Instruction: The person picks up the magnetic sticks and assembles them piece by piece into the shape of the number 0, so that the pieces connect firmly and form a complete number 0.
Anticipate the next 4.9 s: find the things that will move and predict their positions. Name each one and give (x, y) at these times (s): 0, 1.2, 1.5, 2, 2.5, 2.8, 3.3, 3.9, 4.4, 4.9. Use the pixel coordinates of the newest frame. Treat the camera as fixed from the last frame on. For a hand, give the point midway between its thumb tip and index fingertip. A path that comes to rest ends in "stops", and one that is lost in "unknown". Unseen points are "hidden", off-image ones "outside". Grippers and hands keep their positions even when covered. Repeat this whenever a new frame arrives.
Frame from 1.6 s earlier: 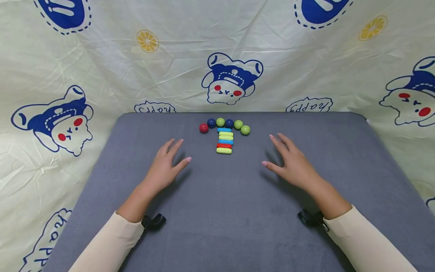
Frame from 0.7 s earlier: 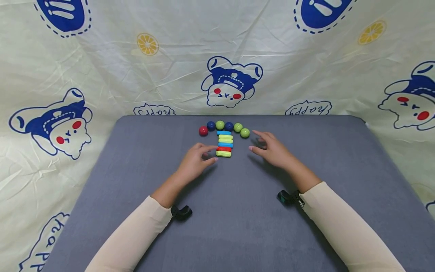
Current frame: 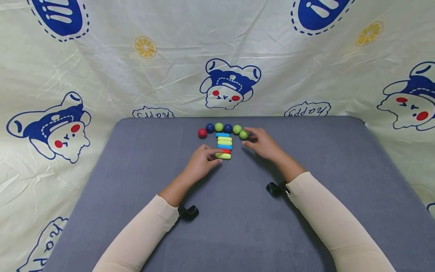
green magnetic ball: (243, 134) (245, 142) (245, 148) (242, 158) (240, 159) stops
left hand: (230, 156) (229, 159) (228, 159) (230, 160) (231, 158) (231, 159) (231, 159) (230, 154) (219, 143) (211, 136)
right hand: (250, 135) (251, 141) (251, 147) (248, 157) (245, 158) stops

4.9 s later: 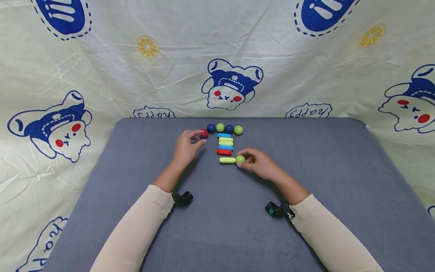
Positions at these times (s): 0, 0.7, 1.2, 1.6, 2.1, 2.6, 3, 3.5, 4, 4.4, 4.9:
red magnetic ball: (204, 134) (204, 133) (204, 133) (204, 136) (204, 140) (206, 146) (207, 151) (211, 157) (212, 158) stops
left hand: (212, 137) (211, 132) (212, 133) (212, 135) (213, 139) (214, 145) (216, 150) (219, 156) (221, 157) stops

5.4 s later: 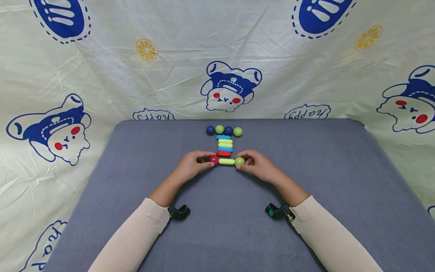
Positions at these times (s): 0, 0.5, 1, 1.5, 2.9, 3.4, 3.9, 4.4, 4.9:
red magnetic stick: (224, 154) (224, 154) (224, 154) (224, 154) (215, 154) (210, 152) (204, 149) (201, 159) (206, 169)
left hand: (222, 159) (222, 153) (224, 150) (225, 152) (216, 153) (214, 150) (207, 146) (209, 151) (216, 161)

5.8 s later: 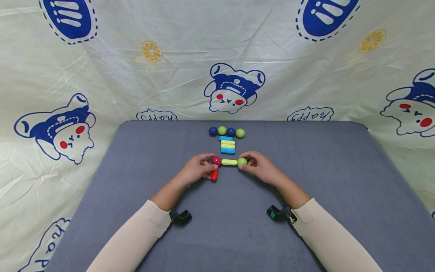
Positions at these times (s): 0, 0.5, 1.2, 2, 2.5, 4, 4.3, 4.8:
right hand: (246, 162) (246, 162) (246, 161) (250, 153) (252, 143) (247, 134) stops

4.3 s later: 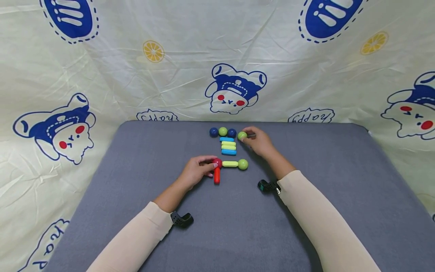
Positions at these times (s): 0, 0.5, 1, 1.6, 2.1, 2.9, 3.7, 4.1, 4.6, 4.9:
green magnetic ball: (242, 136) (242, 138) (240, 150) (232, 172) (223, 186) (217, 188) stops
right hand: (250, 135) (250, 137) (246, 148) (238, 170) (230, 184) (224, 186) (227, 181) (240, 165) (247, 160) (247, 162)

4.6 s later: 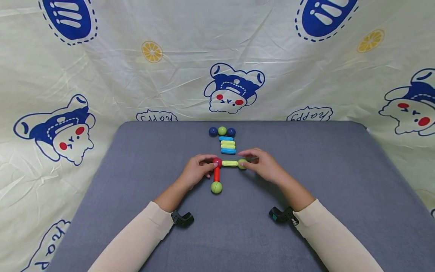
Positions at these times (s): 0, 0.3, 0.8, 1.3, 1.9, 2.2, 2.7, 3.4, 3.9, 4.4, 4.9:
red magnetic stick: (217, 175) (217, 175) (217, 175) (217, 175) (217, 175) (217, 175) (217, 175) (218, 172) (218, 167) stops
green magnetic ball: (216, 187) (216, 187) (216, 187) (216, 187) (216, 187) (216, 187) (217, 188) (218, 185) (218, 180) stops
blue magnetic stick: (228, 152) (228, 152) (228, 152) (229, 151) (226, 152) (218, 151) (205, 154) (201, 162) (205, 176) (211, 190) (215, 193)
left hand: (225, 161) (224, 157) (230, 150) (234, 151) (231, 152) (223, 151) (213, 154) (210, 161) (215, 173) (221, 189) (225, 189)

